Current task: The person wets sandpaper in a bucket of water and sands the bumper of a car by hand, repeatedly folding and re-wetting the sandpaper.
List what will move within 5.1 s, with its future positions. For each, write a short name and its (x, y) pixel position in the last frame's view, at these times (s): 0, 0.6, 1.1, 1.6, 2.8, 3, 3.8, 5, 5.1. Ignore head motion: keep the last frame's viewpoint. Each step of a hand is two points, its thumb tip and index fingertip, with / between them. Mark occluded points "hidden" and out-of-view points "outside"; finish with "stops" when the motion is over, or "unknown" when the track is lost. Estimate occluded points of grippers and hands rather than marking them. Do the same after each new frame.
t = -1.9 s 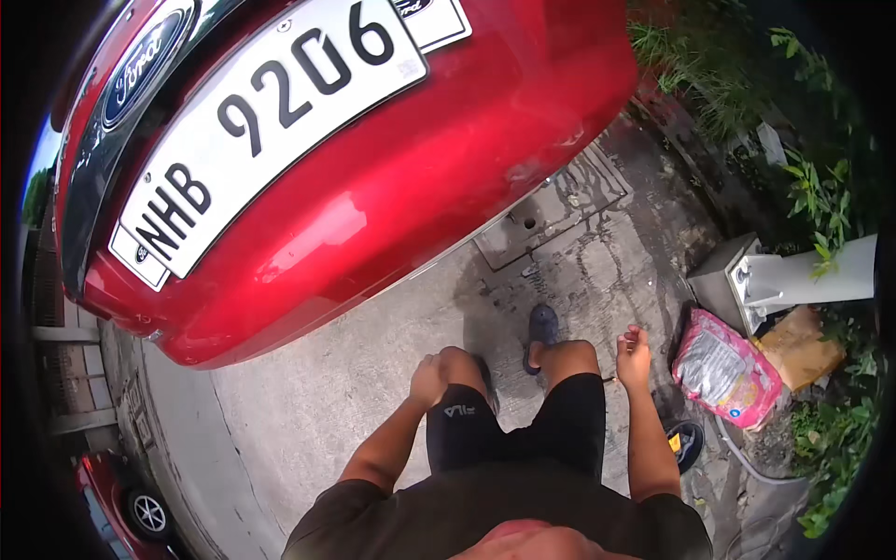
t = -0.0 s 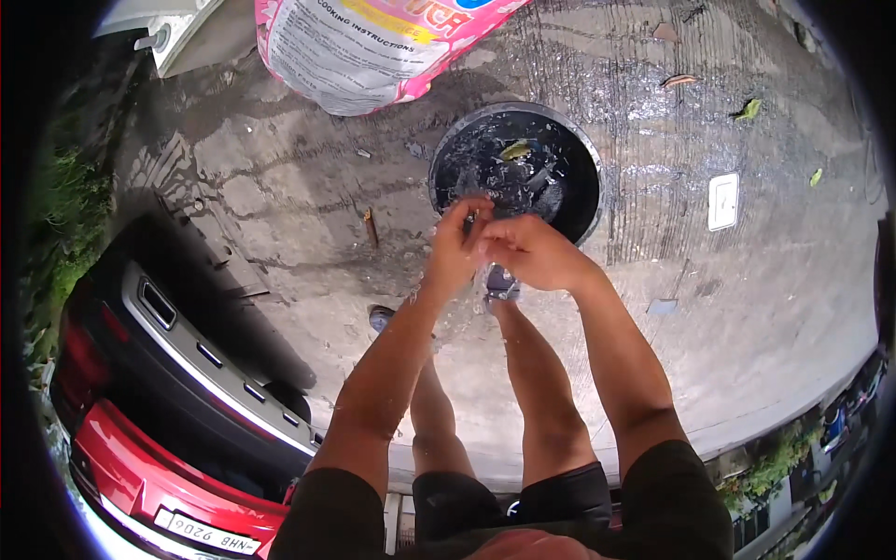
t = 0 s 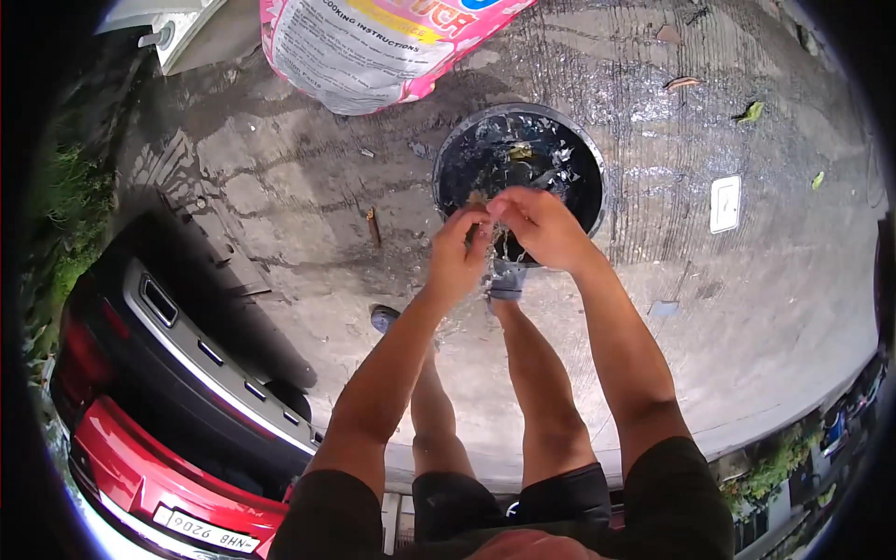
dark gray sandpaper sheet: (476, 224) (492, 159) (557, 224) (442, 255) (466, 336) (457, 332) (472, 341) (265, 474) (282, 461)
left hand: (487, 232)/(489, 217) (478, 156)/(468, 134) (494, 209)/(480, 190) (423, 267)/(417, 261) (459, 336)/(460, 325) (446, 333)/(451, 318) (466, 351)/(472, 340) (287, 470)/(283, 436) (291, 480)/(281, 449)
right hand: (499, 210)/(496, 211) (515, 173)/(506, 163) (568, 227)/(572, 197) (567, 122)/(549, 118) (513, 334)/(510, 322) (529, 212)/(511, 218) (513, 253)/(505, 261) (264, 475)/(260, 465) (283, 466)/(279, 454)

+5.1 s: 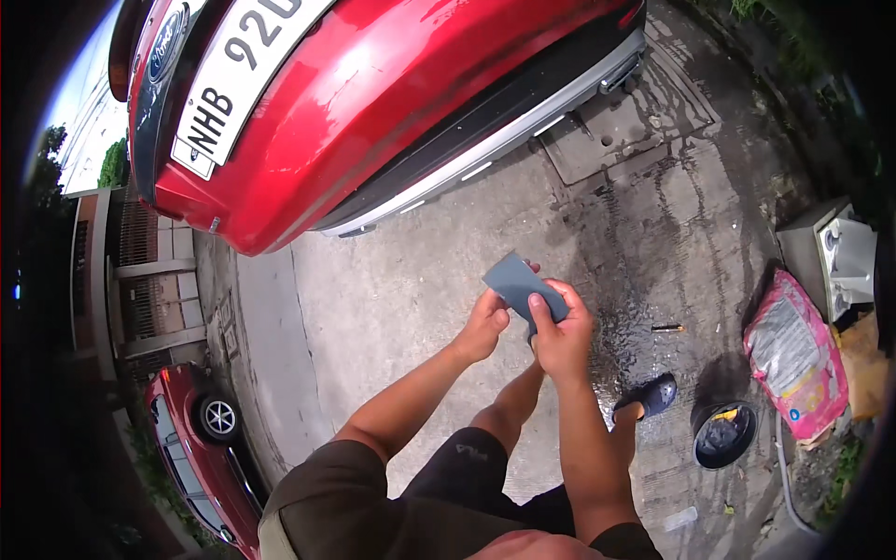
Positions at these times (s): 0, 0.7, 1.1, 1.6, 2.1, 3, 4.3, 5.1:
dark gray sandpaper sheet: (524, 288) (532, 401) (545, 300) (526, 259) (556, 329) (521, 312) (544, 223) (594, 234)
left hand: (488, 303)/(521, 275) (537, 388)/(539, 388) (551, 304)/(548, 292) (502, 238)/(522, 232) (307, 219)/(334, 206) (306, 292)/(303, 255) (407, 155)/(345, 169) (415, 169)/(406, 158)
right hand: (536, 301)/(542, 287) (693, 419)/(691, 417) (683, 359)/(665, 352) (517, 285)/(535, 255) (563, 335)/(574, 330) (520, 318)/(523, 302) (538, 224)/(541, 214) (583, 233)/(590, 230)

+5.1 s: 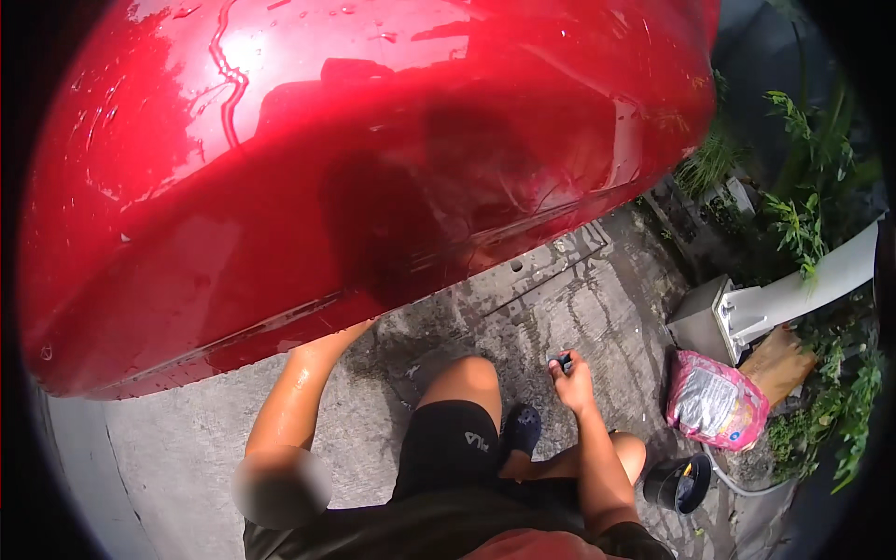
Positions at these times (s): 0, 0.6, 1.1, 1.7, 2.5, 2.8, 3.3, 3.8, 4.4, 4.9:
dark gray sandpaper sheet: (566, 364) (505, 302) (499, 328) (634, 239) (627, 239) (627, 240) (592, 262) (611, 250) (612, 248) (634, 236)
left hand: (370, 281)/(363, 259) (342, 293)/(334, 276) (327, 303)/(317, 285) (332, 296)/(309, 276) stops
right hand: (552, 366)/(558, 361) (492, 280)/(502, 270) (485, 325)/(487, 319) (619, 210)/(608, 215) (602, 206)/(602, 215) (602, 204)/(603, 215) (563, 223)/(566, 237) (585, 217)/(582, 230) (588, 213)/(587, 226) (613, 202)/(611, 217)

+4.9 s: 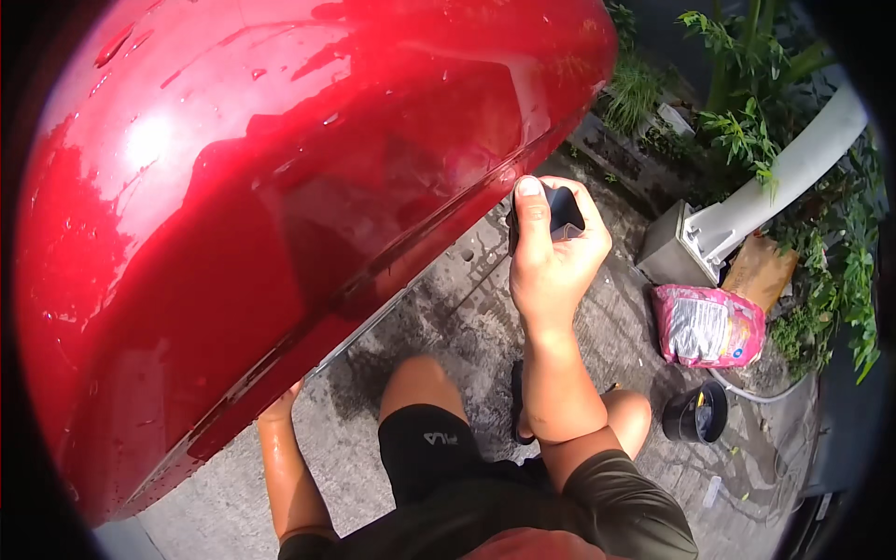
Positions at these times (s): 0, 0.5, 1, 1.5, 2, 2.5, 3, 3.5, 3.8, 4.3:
dark gray sandpaper sheet: (556, 210) (545, 223) (518, 251) (539, 230) (561, 207) (547, 226) (522, 252) (526, 250) (523, 256) (503, 323)
right hand: (522, 181)/(526, 196) (506, 192)/(511, 209) (479, 221)/(485, 233) (503, 202)/(505, 218) (529, 182)/(524, 198) (510, 193)/(515, 210) (487, 217)/(494, 231) (479, 224)/(493, 233) (489, 237)/(559, 176) (456, 304)/(473, 275)

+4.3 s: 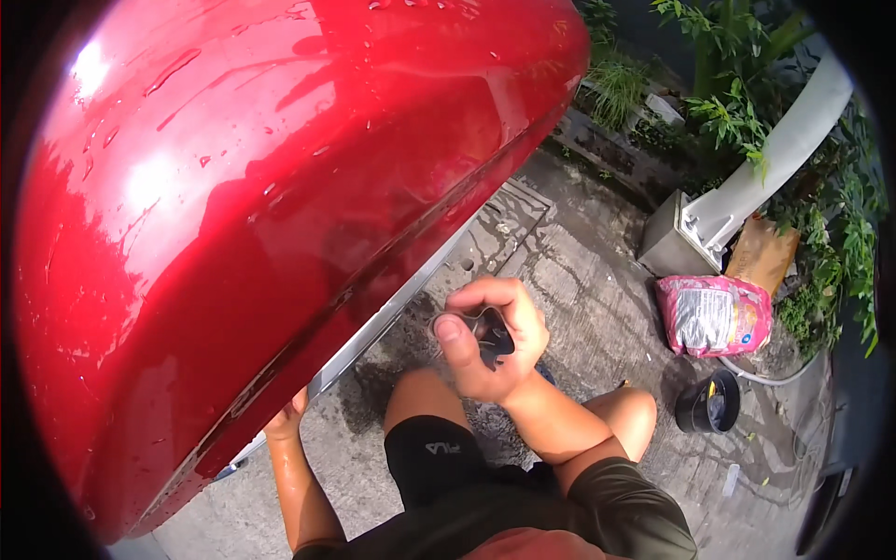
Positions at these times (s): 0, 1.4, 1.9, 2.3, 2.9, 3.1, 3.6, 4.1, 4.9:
dark gray sandpaper sheet: (486, 332) (518, 315) (480, 338) (432, 350) (466, 318) (442, 298) (444, 362) (435, 352) (427, 352)
left hand: (292, 372)/(268, 362) (467, 465)/(455, 432) (441, 508)/(458, 478) outside/(404, 546) (348, 368)/(345, 359) (352, 366)/(344, 351) (343, 364)/(325, 354) (350, 367)/(329, 358) (353, 357)/(319, 341)
right hand: (441, 317)/(454, 288) (499, 313)/(507, 314) (468, 335)/(472, 331) (422, 348)/(428, 344) (454, 303)/(496, 244) (428, 291)/(470, 222) (434, 355)/(454, 299) (421, 343)/(427, 309) (384, 334)/(393, 331)

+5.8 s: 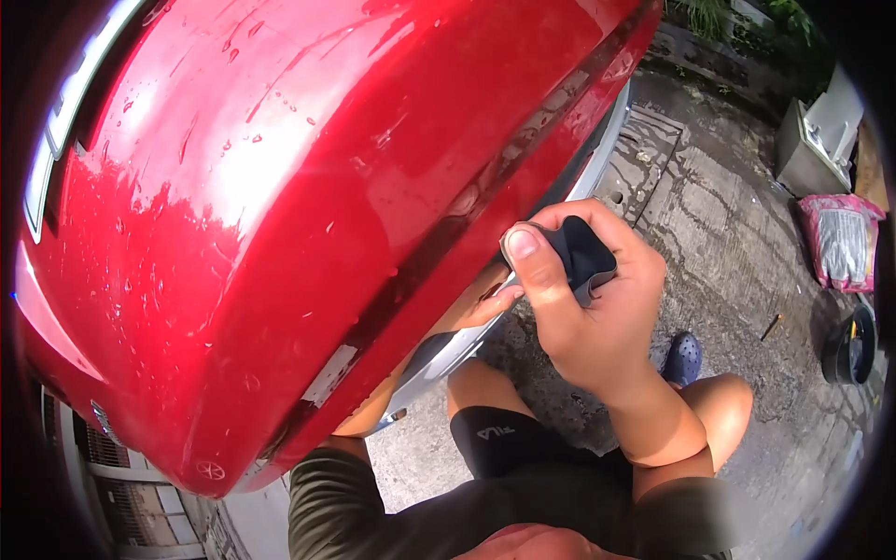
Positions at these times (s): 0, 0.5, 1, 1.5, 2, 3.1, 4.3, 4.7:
dark gray sandpaper sheet: (571, 255) (570, 260) (574, 247) (566, 253) (535, 291) (549, 274) (591, 225) (509, 316)
left hand: (510, 268)/(514, 227) (509, 269)/(511, 232) (510, 276)/(511, 240) (503, 280)/(506, 238) (508, 283)/(511, 237) (510, 274)/(518, 231) (496, 286)/(504, 264) (508, 288)/(496, 267)
right hand: (507, 250)/(520, 252) (502, 262)/(516, 269) (506, 254)/(524, 272) (512, 248)/(523, 269) (496, 272)/(507, 287) (502, 261)/(515, 279) (519, 237)/(532, 260) (485, 277)/(503, 292)

